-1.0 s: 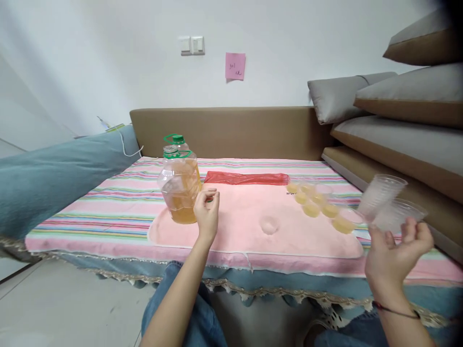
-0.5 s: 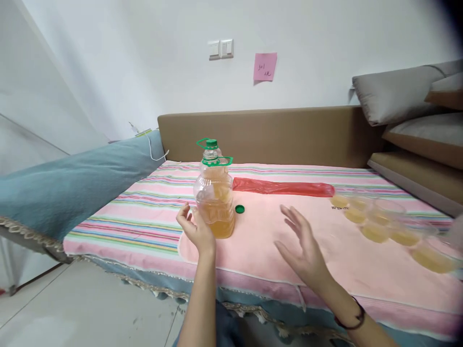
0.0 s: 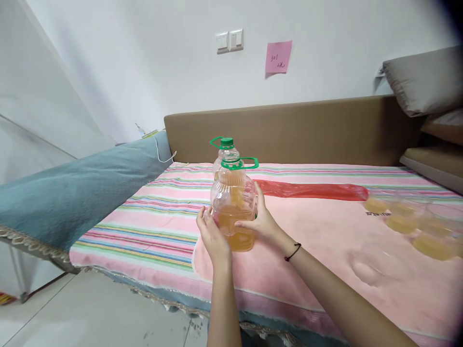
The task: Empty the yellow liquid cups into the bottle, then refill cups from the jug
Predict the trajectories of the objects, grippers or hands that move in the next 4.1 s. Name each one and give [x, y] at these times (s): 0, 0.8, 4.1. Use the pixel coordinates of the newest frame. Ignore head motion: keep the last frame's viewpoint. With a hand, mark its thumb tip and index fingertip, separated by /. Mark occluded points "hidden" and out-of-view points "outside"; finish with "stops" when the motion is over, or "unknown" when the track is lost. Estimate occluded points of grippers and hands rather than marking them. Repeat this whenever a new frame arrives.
open plastic jug of yellow liquid: [234, 207] [294, 214] hidden
left hand: [204, 213]/[205, 206] [250, 222]/[255, 206] outside
right hand: [233, 223]/[255, 181] [304, 234]/[328, 174] outside

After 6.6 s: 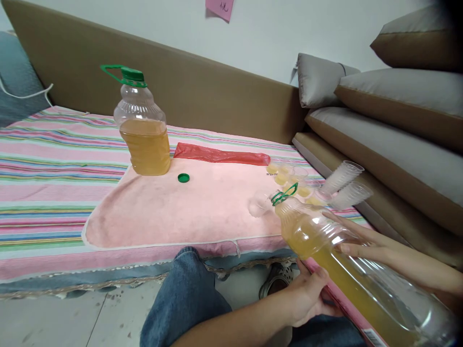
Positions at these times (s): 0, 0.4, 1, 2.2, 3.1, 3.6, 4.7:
open plastic jug of yellow liquid: [354, 273] [354, 271] [353, 269] [353, 267] [352, 267] [352, 267] [337, 254]
left hand: [320, 271]/[342, 262] [319, 272]/[342, 262] [319, 272]/[343, 262] [320, 269]/[342, 260] [319, 272]/[341, 258] [320, 273]/[341, 258] [314, 246]/[310, 233]
right hand: [334, 240]/[323, 214] [334, 239]/[323, 214] [333, 239]/[322, 213] [332, 239]/[321, 213] [331, 238]/[320, 212] [334, 240]/[323, 213] [326, 222]/[312, 188]

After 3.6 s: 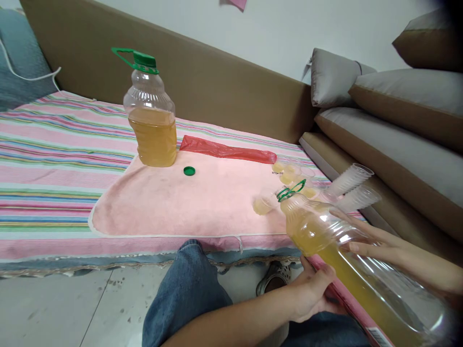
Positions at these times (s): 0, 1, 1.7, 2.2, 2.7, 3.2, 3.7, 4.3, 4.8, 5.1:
open plastic jug of yellow liquid: [360, 268] [347, 254] [276, 199] [189, 163] [154, 160] [161, 155] stops
clear plastic cup: [263, 203] [263, 203] [263, 203] [263, 203] [263, 203] [263, 203] [263, 203] [273, 198] [304, 199] [314, 198]
left hand: [329, 272]/[347, 259] [326, 245]/[317, 232] [256, 222]/[251, 182] [149, 175]/[152, 165] [120, 174]/[120, 170] [134, 171]/[113, 169] [257, 208]/[248, 191] [277, 210]/[266, 197] [303, 220]/[295, 201] [303, 230]/[306, 217]
right hand: [344, 241]/[331, 213] [339, 221]/[324, 187] [286, 222]/[305, 164] [176, 186]/[220, 139] [146, 180]/[183, 135] [252, 161]/[268, 138] [275, 206]/[275, 197] [275, 204]/[277, 194] [308, 201]/[310, 196] [315, 199]/[320, 197]

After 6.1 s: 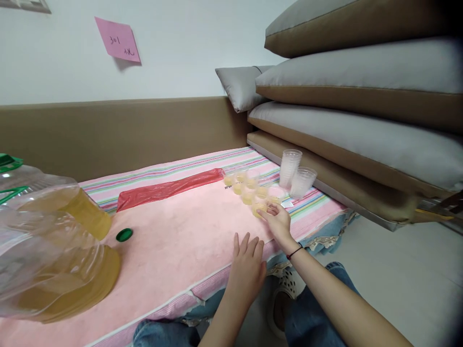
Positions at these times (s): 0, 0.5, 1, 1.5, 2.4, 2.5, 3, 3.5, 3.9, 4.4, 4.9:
open plastic jug of yellow liquid: [47, 265] [47, 265] [47, 265] [47, 265] [47, 265] [47, 265] [47, 265] [47, 265] [47, 265] [51, 269] [54, 273]
clear plastic cup: hidden hidden [304, 177] [301, 178] [288, 169] [266, 181] [206, 239] [205, 244] stops
left hand: [261, 261]/[265, 243] [253, 262]/[261, 245] [254, 273]/[269, 264] [253, 271]/[269, 263] [227, 262]/[238, 254] [212, 259]/[219, 249] [156, 280]/[163, 265] [137, 291]/[146, 272] outside outside outside
right hand: [257, 209]/[266, 203] [275, 209]/[281, 204] [309, 175]/[321, 167] [299, 176]/[315, 156] [289, 170]/[303, 135] [270, 185]/[279, 148] [203, 248]/[206, 208] [199, 252]/[204, 210] [109, 282]/[122, 225] [3, 331]/[86, 223] outside/[86, 224]

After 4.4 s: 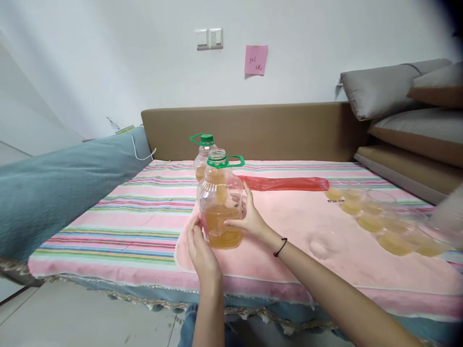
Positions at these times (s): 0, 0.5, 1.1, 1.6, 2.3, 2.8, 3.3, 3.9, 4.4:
open plastic jug of yellow liquid: [221, 202] [225, 205] [340, 264] outside outside outside outside outside outside
left hand: [195, 227]/[199, 216] [193, 228]/[200, 216] [298, 273]/[287, 224] outside/[423, 294] outside outside outside outside outside
right hand: [223, 224]/[245, 180] [225, 224]/[252, 181] [395, 299]/[379, 208] outside outside outside outside outside/[462, 268] outside/[454, 266]

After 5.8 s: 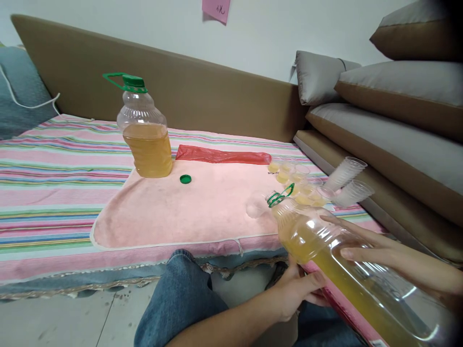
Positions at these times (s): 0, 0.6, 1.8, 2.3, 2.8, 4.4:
open plastic jug of yellow liquid: [354, 273] [352, 271] [351, 268] [351, 267] [351, 267] [337, 260]
left hand: [327, 279]/[318, 252] [328, 278]/[319, 254] [325, 275]/[316, 253] [327, 276]/[317, 252] [327, 276]/[317, 253] [318, 258]/[301, 226]
right hand: [336, 244]/[322, 218] [333, 242]/[319, 216] [334, 241]/[318, 216] [332, 241]/[318, 215] [334, 240]/[319, 216] [327, 231]/[314, 201]

